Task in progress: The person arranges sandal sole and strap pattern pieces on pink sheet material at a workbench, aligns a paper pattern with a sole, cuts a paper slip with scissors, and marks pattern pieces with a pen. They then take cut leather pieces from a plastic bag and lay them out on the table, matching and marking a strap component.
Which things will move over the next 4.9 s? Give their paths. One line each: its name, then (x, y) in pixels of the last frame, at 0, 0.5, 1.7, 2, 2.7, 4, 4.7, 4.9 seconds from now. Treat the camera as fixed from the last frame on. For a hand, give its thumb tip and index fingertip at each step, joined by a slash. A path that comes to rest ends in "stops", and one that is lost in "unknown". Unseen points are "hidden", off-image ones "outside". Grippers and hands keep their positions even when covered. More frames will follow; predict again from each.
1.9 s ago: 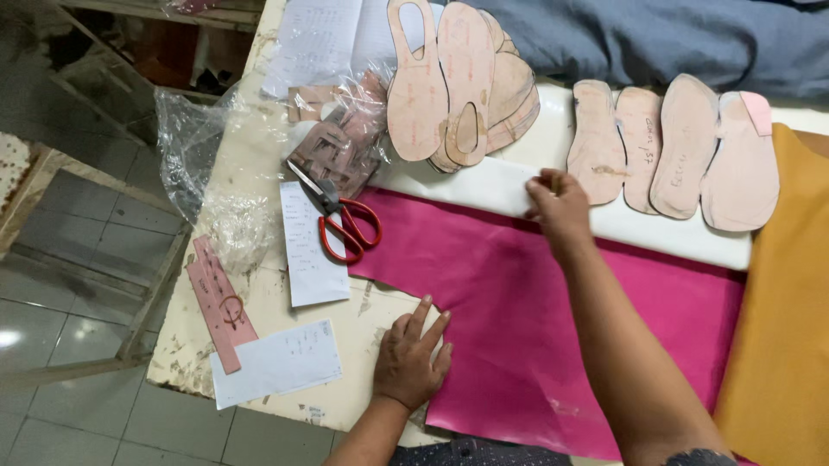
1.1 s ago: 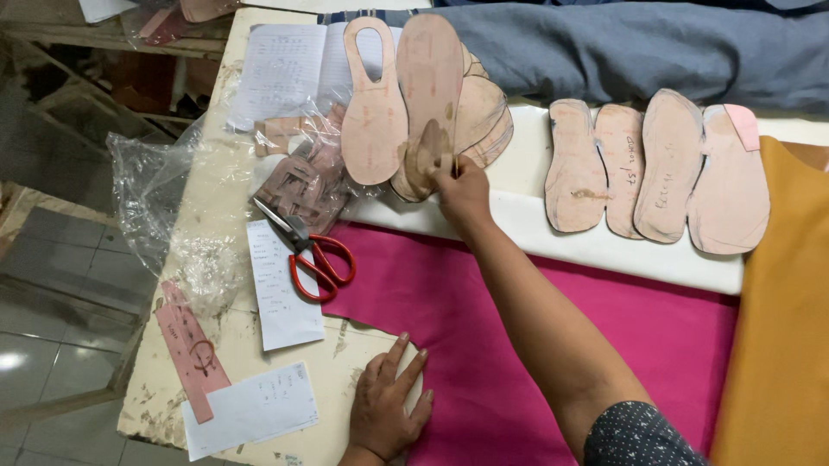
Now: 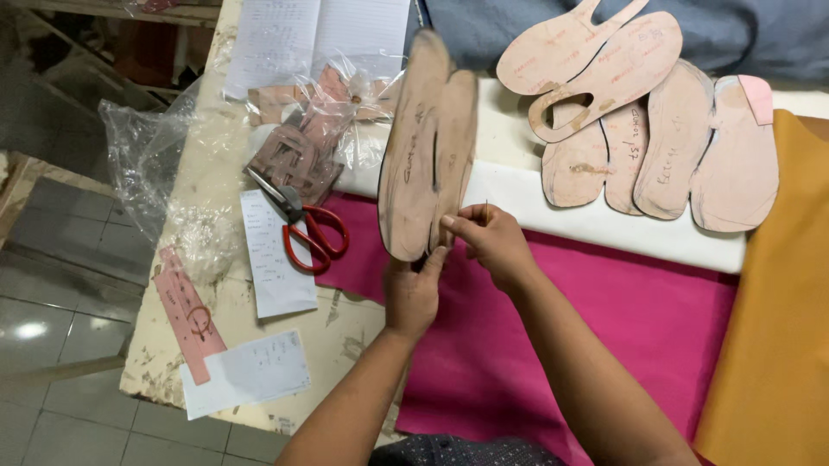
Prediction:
beige cardboard sandal pattern marked 40: (425, 153) (600, 261) (497, 376) (491, 373) (496, 399) (489, 376) stops
beige cardboard sandal pattern marked 38: (447, 162) (405, 224) stops
left hand: (442, 247)/(440, 232) (411, 351)/(402, 310) outside/(411, 439) outside/(397, 431) outside/(401, 440) (396, 463)/(396, 432) stops
right hand: (450, 219)/(460, 218) (533, 368)/(542, 357) outside outside/(572, 458) outside outside/(564, 455) outside/(562, 458) outside/(563, 458)

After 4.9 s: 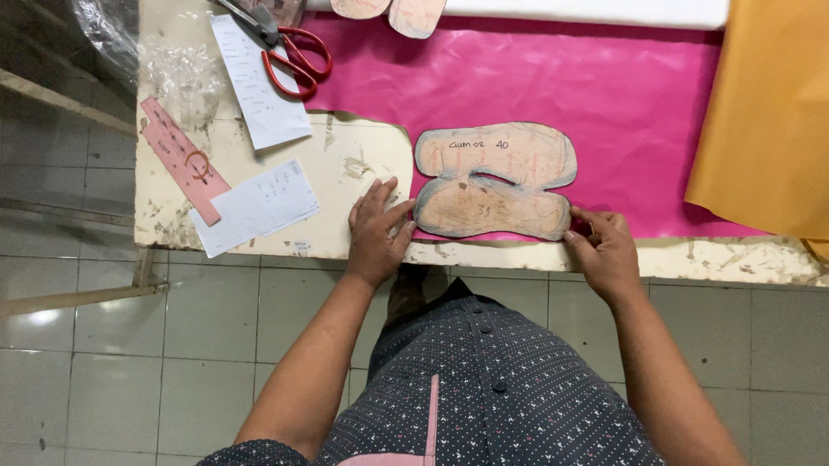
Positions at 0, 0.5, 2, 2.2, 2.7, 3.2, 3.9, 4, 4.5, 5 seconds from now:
thin gold marking pen: hidden hidden hidden (578, 206) (423, 196) (410, 188) hidden hidden hidden hidden
left hand: (412, 228)/(413, 204) (413, 230)/(409, 209) (477, 237)/(491, 211) (502, 273)/(505, 220) (490, 290)/(500, 231) (498, 242)/(511, 207) (477, 271)/(501, 231) (476, 272)/(496, 221) (485, 265)/(502, 215) (482, 273)/(504, 217)
right hand: (567, 237)/(574, 209) (566, 237)/(573, 212) (565, 239)/(573, 216) (568, 211)/(571, 209) (447, 201)/(444, 194) (410, 191)/(418, 183) (422, 178)/(427, 179) (435, 174)/(439, 174) (408, 137)/(410, 137) (517, 114)/(520, 107)

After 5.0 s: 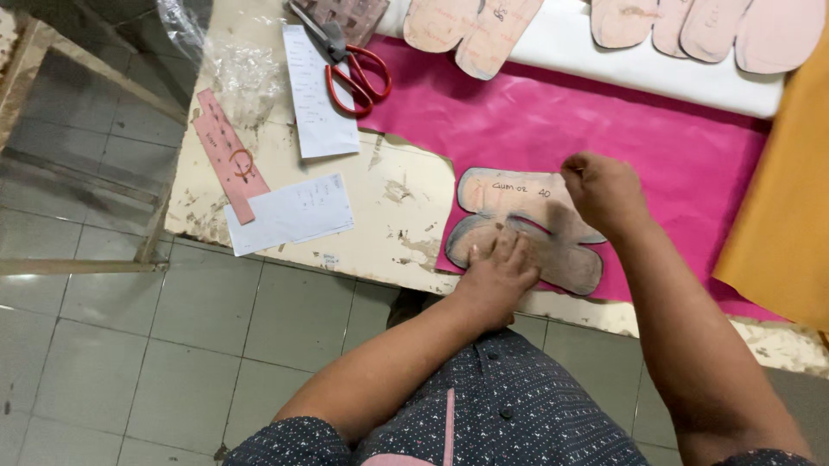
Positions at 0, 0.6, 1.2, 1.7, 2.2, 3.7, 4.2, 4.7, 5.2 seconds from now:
thin gold marking pen: hidden hidden (600, 298) (562, 288) hidden (533, 220) (531, 220) (525, 221) (620, 253)
left hand: (507, 314)/(537, 264) (511, 318)/(537, 264) (522, 290)/(533, 264) (529, 272)/(531, 265) (527, 207)/(521, 234) (503, 261)/(519, 244) (501, 262)/(518, 244) (493, 262)/(514, 241) (493, 264)/(512, 241)
right hand: (565, 171)/(566, 165) (595, 246)/(600, 243) (597, 302)/(601, 296) (566, 297)/(569, 290) (493, 285)/(493, 275) (539, 225)/(541, 220) (538, 220)/(540, 216) (528, 226)/(529, 220) (609, 255)/(606, 250)

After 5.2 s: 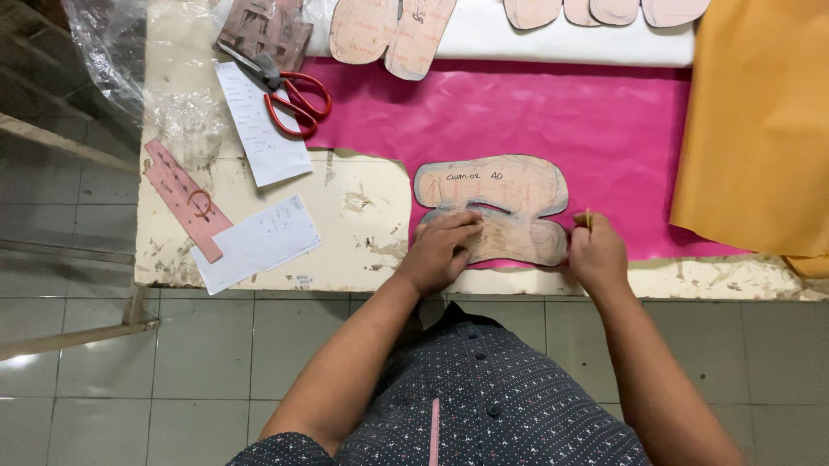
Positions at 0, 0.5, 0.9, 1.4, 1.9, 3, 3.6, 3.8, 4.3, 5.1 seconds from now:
beige cardboard sandal pattern marked 40: (491, 208) (669, 146) (651, 164) (655, 164) (655, 164) (655, 164) (643, 160) (636, 160) (614, 116) (526, 20)
red-handled scissors: (282, 88) (282, 88) (282, 88) (282, 88) (282, 88) (282, 88) (282, 88) (282, 88) (280, 83) (457, 166)
thin gold marking pen: (588, 220) (708, 233) (695, 240) (609, 219) (602, 202) (599, 254) (665, 226) hidden hidden hidden
left hand: (465, 255)/(479, 228) (409, 226)/(399, 215) (419, 251)/(417, 244) (416, 250)/(416, 243) (417, 249)/(416, 242) (414, 249)/(413, 242) (406, 247)/(407, 240) (332, 205)/(328, 197) (270, 102)/(252, 100) (406, 193)/(413, 179)
right hand: (578, 223)/(574, 220) (685, 216)/(685, 218) (678, 233)/(663, 232) (602, 212)/(598, 213) (580, 189)/(591, 190) (575, 245)/(585, 247) (639, 224)/(663, 225) (623, 229)/(650, 231) (603, 176)/(620, 179) (450, 199)/(465, 172)

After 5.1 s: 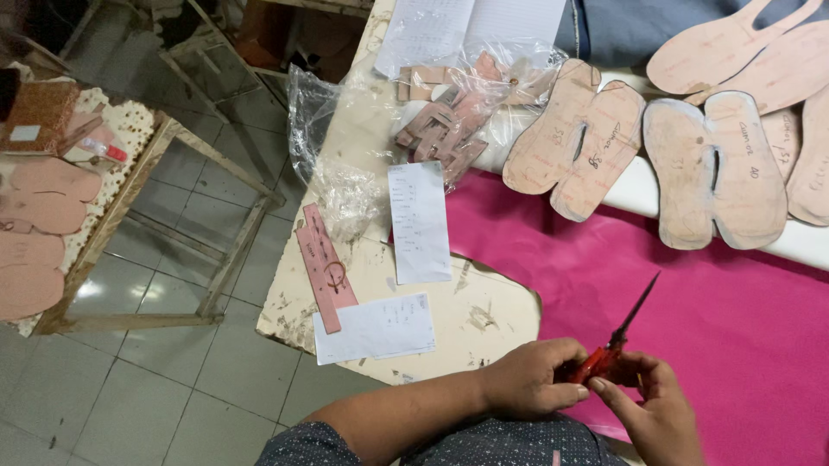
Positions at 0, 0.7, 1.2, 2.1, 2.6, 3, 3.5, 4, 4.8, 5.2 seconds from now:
red-handled scissors: (613, 343) outside outside outside outside outside (744, 451) (771, 449) (766, 360) (759, 343)
large pink leather sheet: (674, 311) (674, 311) (696, 340) (663, 335) (680, 348) (704, 363) (718, 358) (763, 355) (824, 359) (828, 358)
left hand: (582, 399)/(586, 375) (556, 398)/(518, 368) (610, 435)/(597, 427) outside outside outside outside (729, 465)/(722, 465) outside/(740, 465) outside/(735, 465)
right hand: (601, 383)/(621, 354) outside outside outside outside outside outside outside (817, 387)/(801, 392) (811, 362)/(801, 370)

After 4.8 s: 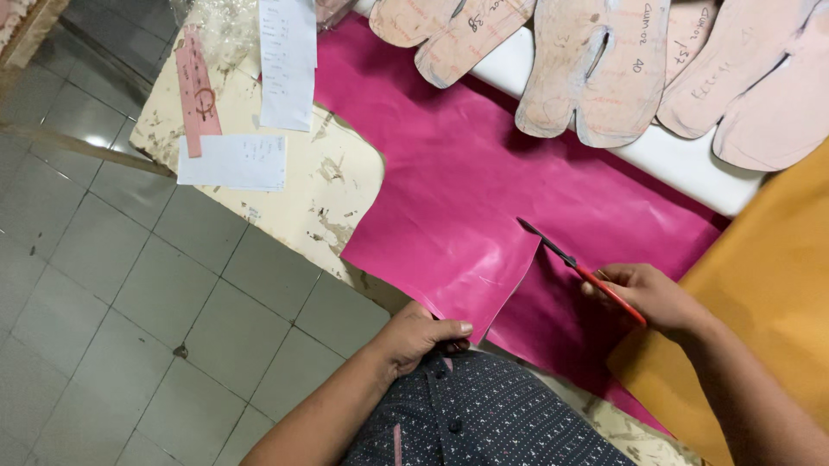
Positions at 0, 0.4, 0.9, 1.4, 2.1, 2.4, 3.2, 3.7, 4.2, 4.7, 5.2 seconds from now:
red-handled scissors: (578, 269) (573, 250) (558, 229) (537, 210) (494, 197) (480, 193) (431, 165) (473, 196) (450, 222) (380, 166) (393, 170)
large pink leather sheet: (518, 214) (517, 210) (517, 203) (512, 190) (510, 182) (508, 171) (577, 173) stops
small rectangular pink leather piece: hidden hidden hidden hidden hidden hidden (427, 255) (407, 249) (261, 203) outside outside
left hand: (469, 325)/(470, 326) (467, 328)/(469, 328) (469, 330)/(474, 324) (465, 327)/(470, 321) (465, 333)/(470, 329) (465, 335)/(472, 328) (455, 340)/(462, 327) (391, 290)/(398, 284) (181, 224)/(193, 213) outside outside
right hand: (588, 288)/(581, 295) (587, 262)/(584, 273) (572, 238)/(575, 248) (554, 222)/(547, 224) (504, 202)/(509, 217) (492, 197)/(493, 210) (441, 167)/(448, 183) (475, 228)/(493, 199) (451, 250)/(469, 226) (366, 187)/(380, 177) (372, 180)/(392, 176)

